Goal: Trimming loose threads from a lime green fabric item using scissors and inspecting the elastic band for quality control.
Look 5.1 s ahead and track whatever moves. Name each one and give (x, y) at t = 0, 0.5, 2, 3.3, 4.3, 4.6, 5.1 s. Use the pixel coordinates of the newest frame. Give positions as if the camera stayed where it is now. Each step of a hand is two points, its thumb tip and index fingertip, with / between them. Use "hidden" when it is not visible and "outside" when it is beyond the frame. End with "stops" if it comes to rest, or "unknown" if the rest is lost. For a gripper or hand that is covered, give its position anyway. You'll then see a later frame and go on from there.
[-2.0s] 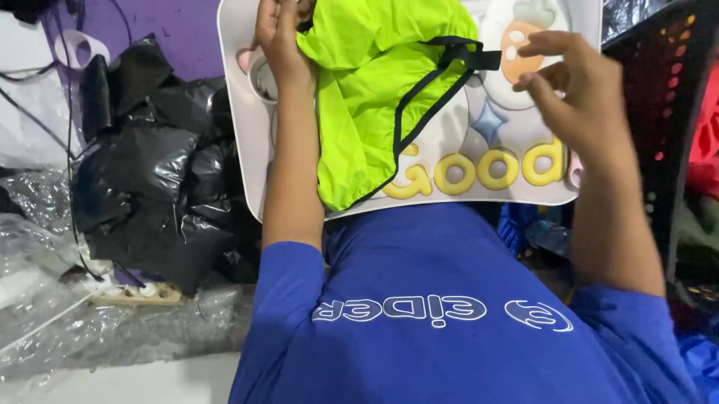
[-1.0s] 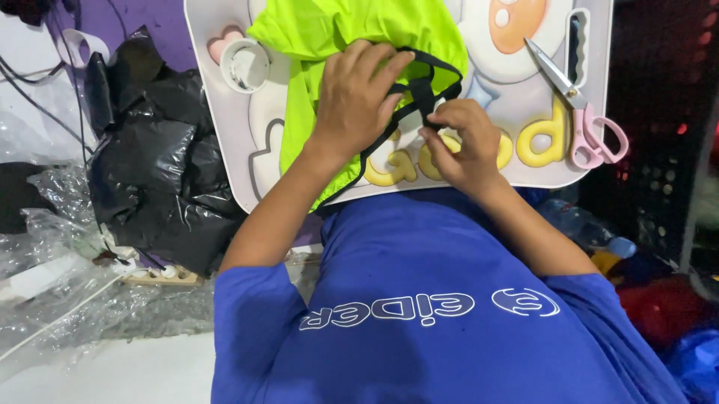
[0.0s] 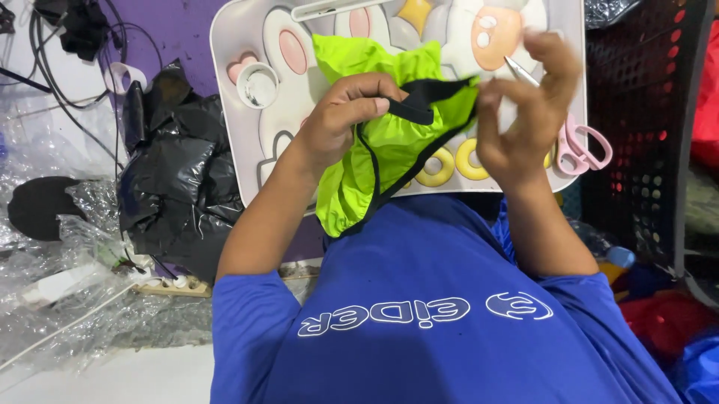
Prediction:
lime green fabric cover with black elastic trim: (388, 123) (422, 102) (373, 101) (362, 108) (385, 129) stops
left hand: (382, 110)/(396, 112) (353, 93)/(363, 67) (326, 140)/(333, 138) (334, 162)/(322, 161) (293, 167)/(302, 173) (275, 164)/(289, 166) (280, 161)/(301, 155)
right hand: (480, 90)/(486, 91) (482, 105)/(494, 127) (436, 124)/(421, 124) (396, 132)/(403, 145) (443, 128)/(441, 132) (444, 126)/(438, 125) (433, 131)/(427, 132)

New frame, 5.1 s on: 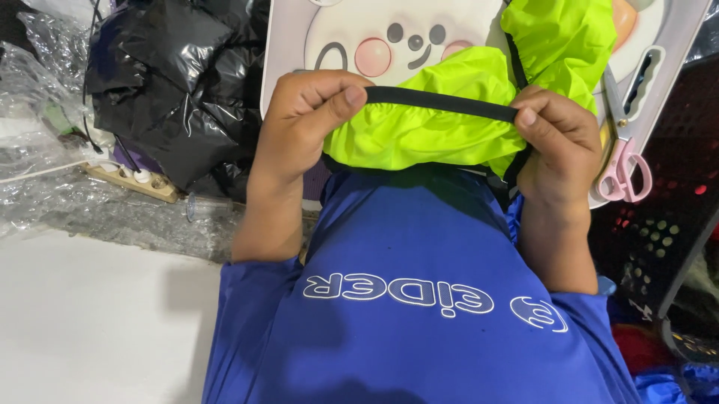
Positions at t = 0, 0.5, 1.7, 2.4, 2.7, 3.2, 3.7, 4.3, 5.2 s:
lime green fabric cover with black elastic trim: (477, 95) (467, 91) (475, 77) (479, 79) (456, 102) (468, 100) (499, 67) (487, 83) (473, 83)
left hand: (359, 95)/(377, 95) (336, 81)/(349, 82) (338, 87)/(329, 121) (352, 77)/(351, 60) (324, 35)/(337, 46) (387, 72)/(406, 66) (441, 116)/(467, 103) (365, 73)/(352, 99) (386, 67)/(384, 57)
right hand: (523, 117)/(515, 115) (511, 113)/(499, 96) (508, 108)/(526, 135) (525, 103)/(516, 88) (558, 96)/(537, 94) (558, 94)/(547, 88) (462, 118)/(479, 93) (555, 106)/(554, 131) (564, 106)/(557, 109)

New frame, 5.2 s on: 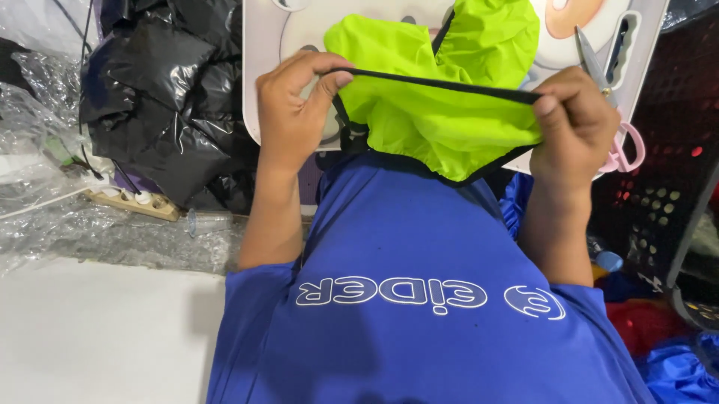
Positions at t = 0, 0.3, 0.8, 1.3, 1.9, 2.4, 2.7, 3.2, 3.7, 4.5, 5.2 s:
lime green fabric cover with black elastic trim: (444, 84) (437, 98) (434, 90) (430, 82) (422, 87) (423, 83) (428, 83) (440, 82) (432, 91) (437, 85) (433, 105)
left hand: (353, 77)/(350, 67) (334, 72)/(344, 78) (363, 79)/(369, 79) (399, 101)/(398, 89) (393, 91)/(369, 85) (360, 84)/(366, 84) (345, 74)/(333, 95) (375, 89)/(363, 78) (425, 143)/(405, 90) (396, 123)/(390, 97) (429, 113)/(416, 86)
right hand: (539, 98)/(534, 101) (566, 76)/(555, 77) (513, 78)/(515, 67) (444, 100)/(461, 90) (470, 89)/(469, 88) (469, 93)/(479, 92) (533, 88)/(536, 115) (553, 91)/(564, 106) (438, 115)/(451, 102) (493, 98)/(501, 97) (479, 93)/(478, 100)

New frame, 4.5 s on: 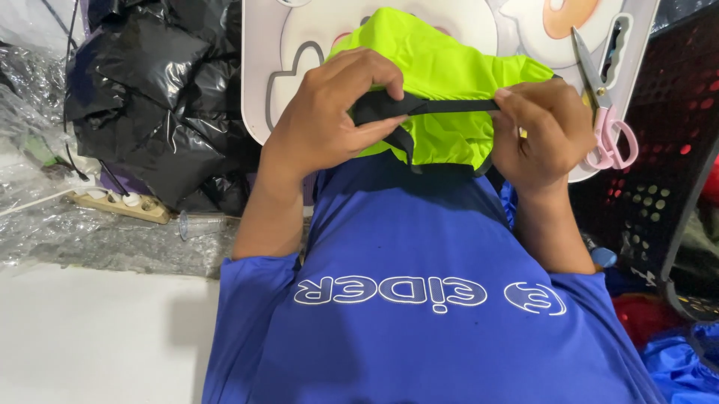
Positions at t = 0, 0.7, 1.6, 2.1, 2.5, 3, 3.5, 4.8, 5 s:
lime green fabric cover with black elastic trim: (438, 84) (434, 105) (434, 120) (435, 118) (439, 118) (442, 119) (441, 114) (451, 132) (447, 132)
left hand: (397, 122)/(392, 96) (430, 113)/(418, 85) (395, 81)/(395, 86) (399, 71)/(397, 76) (403, 75)/(415, 75) (431, 89)/(414, 76) (427, 95)/(411, 82) (421, 90)/(409, 82) (416, 88)/(405, 81)
right hand: (493, 98)/(501, 97) (480, 92)/(478, 99) (500, 77)/(494, 81) (482, 79)/(477, 83) (478, 87)/(471, 77) (472, 86)/(479, 86) (455, 103)/(465, 99) (619, 153)/(632, 145) (607, 161)/(627, 140)

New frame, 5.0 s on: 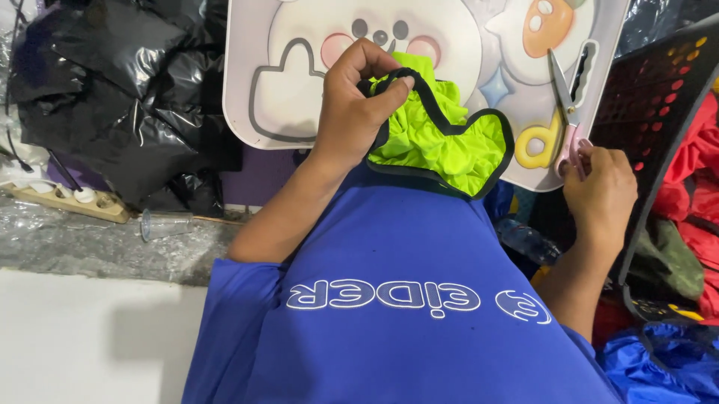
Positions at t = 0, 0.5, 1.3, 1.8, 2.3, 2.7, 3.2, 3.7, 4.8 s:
lime green fabric cover with black elastic trim: (436, 132) (430, 133) (420, 133) (420, 135) (421, 133) (424, 130) (429, 128) (427, 128) (417, 127)
pink-handled scissors: (570, 117) (571, 120) (491, 125) (494, 127) (509, 127) (481, 147) (473, 148) (469, 144) (466, 150)
left hand: (407, 86)/(398, 79) (404, 86)/(394, 79) (407, 94)/(394, 80) (407, 102)/(395, 81) (407, 101)/(397, 86) (410, 102)/(398, 84) (411, 107)/(401, 91) (412, 109)/(402, 91) (411, 122)/(395, 99)
right hand: (566, 169)/(584, 151) (554, 182)/(556, 159) (514, 178)/(519, 147) (519, 171)/(520, 146) (499, 181)/(510, 155) (477, 212)/(494, 177) (476, 205)/(491, 166) (469, 195)/(484, 170) (475, 213)/(483, 173)

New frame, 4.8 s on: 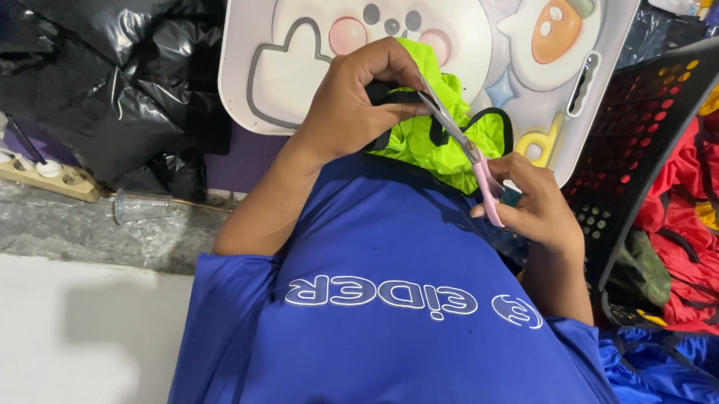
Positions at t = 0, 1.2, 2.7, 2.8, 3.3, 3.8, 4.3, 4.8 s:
lime green fabric cover with black elastic trim: (433, 123) (425, 106) (431, 108) stops
pink-handled scissors: (471, 150) (477, 150) (462, 156) (459, 155) (458, 150) (460, 150) (451, 147) (463, 146)
left hand: (426, 117)/(414, 92) (413, 107)/(407, 101) (417, 99)/(398, 88) (419, 98)/(398, 87) (415, 95)/(392, 85) (414, 90)/(386, 79) (415, 90)/(384, 79) (416, 94)/(389, 83)
right hand: (474, 214)/(484, 175) (478, 212)/(492, 173) (461, 222)/(465, 187) (458, 221)/(463, 187) (456, 213)/(463, 184) (455, 217)/(460, 180) (443, 212)/(455, 182) (451, 212)/(463, 179)

